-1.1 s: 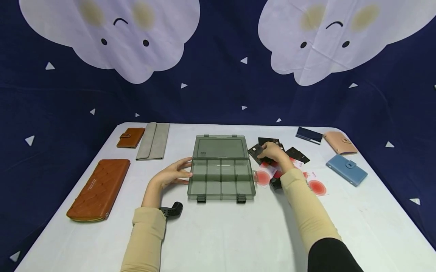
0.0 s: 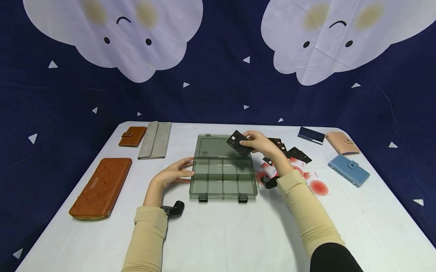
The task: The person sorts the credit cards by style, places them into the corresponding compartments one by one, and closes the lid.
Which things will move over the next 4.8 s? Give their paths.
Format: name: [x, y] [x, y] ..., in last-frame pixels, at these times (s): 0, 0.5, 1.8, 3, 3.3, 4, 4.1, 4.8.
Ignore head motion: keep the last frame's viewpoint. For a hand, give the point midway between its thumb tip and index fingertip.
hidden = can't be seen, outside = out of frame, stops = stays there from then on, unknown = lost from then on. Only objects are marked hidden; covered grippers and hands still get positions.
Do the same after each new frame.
black credit card: [240, 144] [219, 153] [208, 171] stops
black credit card: [279, 148] [279, 148] [279, 148] [270, 149] [268, 149] [266, 143] [263, 139] [242, 151]
right hand: [241, 141] [223, 149] [216, 166] [270, 147] [268, 148] [261, 140] [258, 136] [245, 144]

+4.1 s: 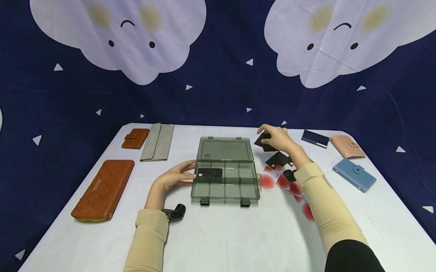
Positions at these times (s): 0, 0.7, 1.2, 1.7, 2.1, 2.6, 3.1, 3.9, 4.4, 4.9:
black credit card: [266, 142] [244, 153] [240, 171] [240, 173] stops
black credit card: [272, 144] [272, 144] [272, 144] [272, 144] [272, 144] [270, 145] [269, 146] [268, 149] [270, 148] [257, 139]
right hand: [260, 138] [247, 147] [244, 166] [244, 169] [251, 154] [268, 142] [267, 145] [267, 150] [267, 148] [252, 134]

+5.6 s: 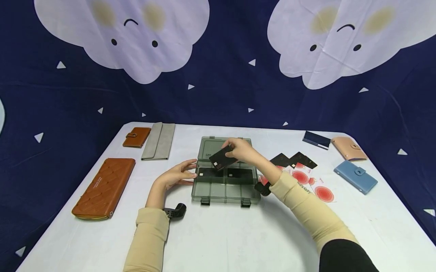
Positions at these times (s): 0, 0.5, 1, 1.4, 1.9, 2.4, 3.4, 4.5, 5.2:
black credit card: [223, 158] [212, 170] stops
right hand: [224, 153] [216, 166] [216, 169] [220, 167] [255, 151] [278, 160] [281, 155] stops

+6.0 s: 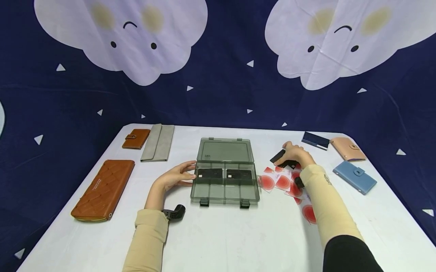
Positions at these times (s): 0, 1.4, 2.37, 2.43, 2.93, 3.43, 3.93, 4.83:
black credit card: [281, 158] [240, 170] [238, 176] stops
black credit card: [308, 162] [308, 162] [308, 162] [308, 162] [290, 160] [285, 157] [284, 152] [229, 157]
right hand: [281, 156] [245, 164] [270, 158] [280, 160] [292, 165] [289, 154] [290, 147] [235, 149]

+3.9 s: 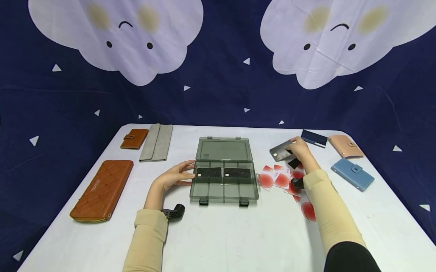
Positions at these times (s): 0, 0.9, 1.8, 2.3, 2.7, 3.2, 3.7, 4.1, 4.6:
black credit card: [282, 150] [228, 156] [209, 171] stops
black credit card: [294, 162] [294, 162] [294, 162] [294, 162] [294, 162] [277, 153] [274, 153] [271, 151] [248, 149]
right hand: [288, 145] [233, 148] [218, 166] [227, 161] [271, 154] [273, 155] [281, 153] [276, 152] [256, 146]

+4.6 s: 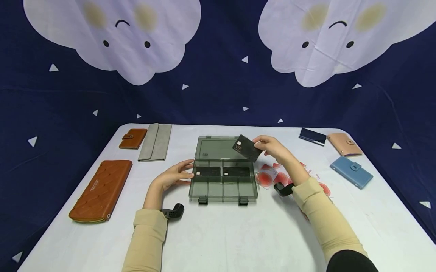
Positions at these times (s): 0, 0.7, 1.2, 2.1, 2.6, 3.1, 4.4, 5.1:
black credit card: [247, 148] [237, 170] [237, 173] stops
red and white credit card: [265, 178] [265, 178] [265, 178] [269, 178] [272, 166] [254, 159] [205, 190] [207, 191]
right hand: [255, 145] [242, 166] [244, 165] [273, 175] [274, 158] [255, 152] [203, 183] [227, 171]

